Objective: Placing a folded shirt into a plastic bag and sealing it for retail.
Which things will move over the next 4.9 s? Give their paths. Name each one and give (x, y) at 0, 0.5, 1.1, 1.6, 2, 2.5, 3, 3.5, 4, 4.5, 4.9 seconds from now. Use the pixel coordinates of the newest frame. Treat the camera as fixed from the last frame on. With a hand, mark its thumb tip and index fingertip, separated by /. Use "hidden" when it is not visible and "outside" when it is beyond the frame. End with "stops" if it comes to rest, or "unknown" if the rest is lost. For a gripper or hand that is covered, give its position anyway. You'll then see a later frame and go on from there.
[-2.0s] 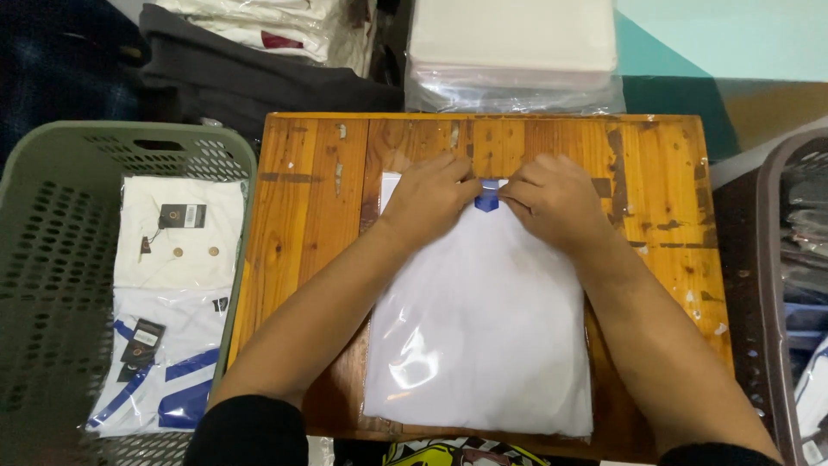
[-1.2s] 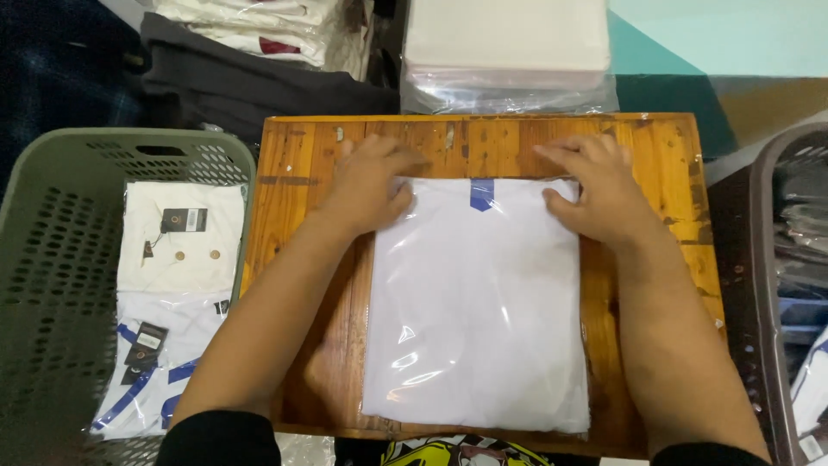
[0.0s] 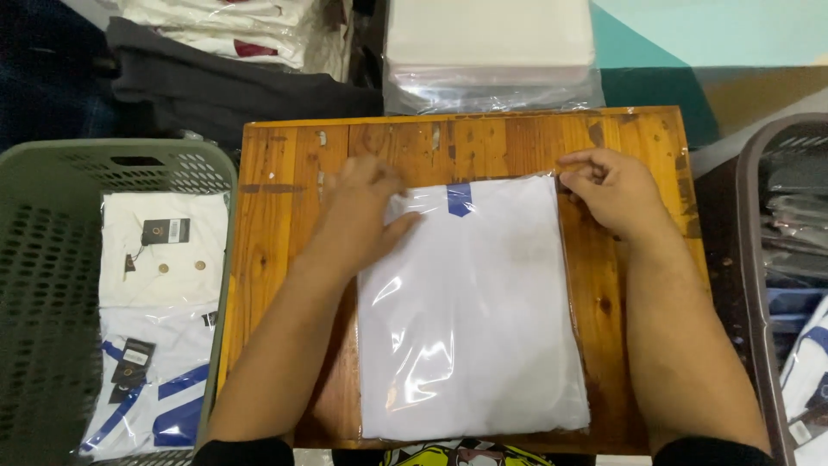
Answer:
left hand: (413, 221)/(407, 205) (503, 224)/(500, 178) (504, 223)/(496, 176) (516, 193)/(509, 175) (525, 187)/(522, 185) (527, 186)/(522, 189) (517, 193)/(519, 188) (519, 196)/(520, 188) (513, 199)/(517, 194) (513, 197)/(515, 197) (509, 207)/(511, 205)
right hand: (564, 181)/(562, 161) (560, 181)/(559, 158) (568, 159)/(573, 131) (545, 186)/(545, 166) (538, 192)/(539, 171) (546, 187)/(548, 171) (547, 184)/(546, 173) (535, 188)/(535, 180) (541, 185)/(542, 189) (547, 189)/(546, 194) (554, 202)/(551, 201)

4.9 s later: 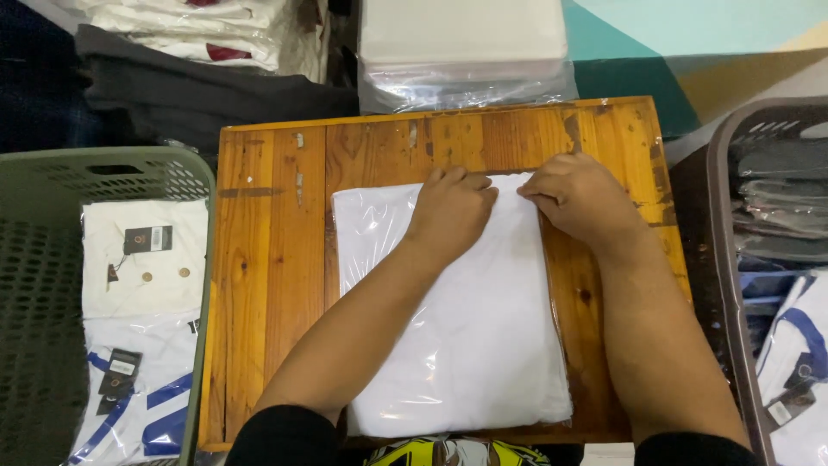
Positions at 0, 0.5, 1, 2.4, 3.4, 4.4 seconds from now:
white shirt with blue trim in clear plastic bag: (450, 303) (449, 304) (443, 303) (435, 313) (356, 292) (322, 317)
left hand: (486, 201)/(489, 199) (442, 205)/(450, 199) (416, 236)/(414, 191) (419, 425)/(424, 344) (285, 377)/(307, 342) (321, 442)/(328, 402)
right hand: (530, 194)/(527, 194) (553, 215)/(526, 203) (449, 258)/(449, 206) (547, 358)/(518, 339) (438, 243)/(453, 163) (348, 240)/(340, 199)

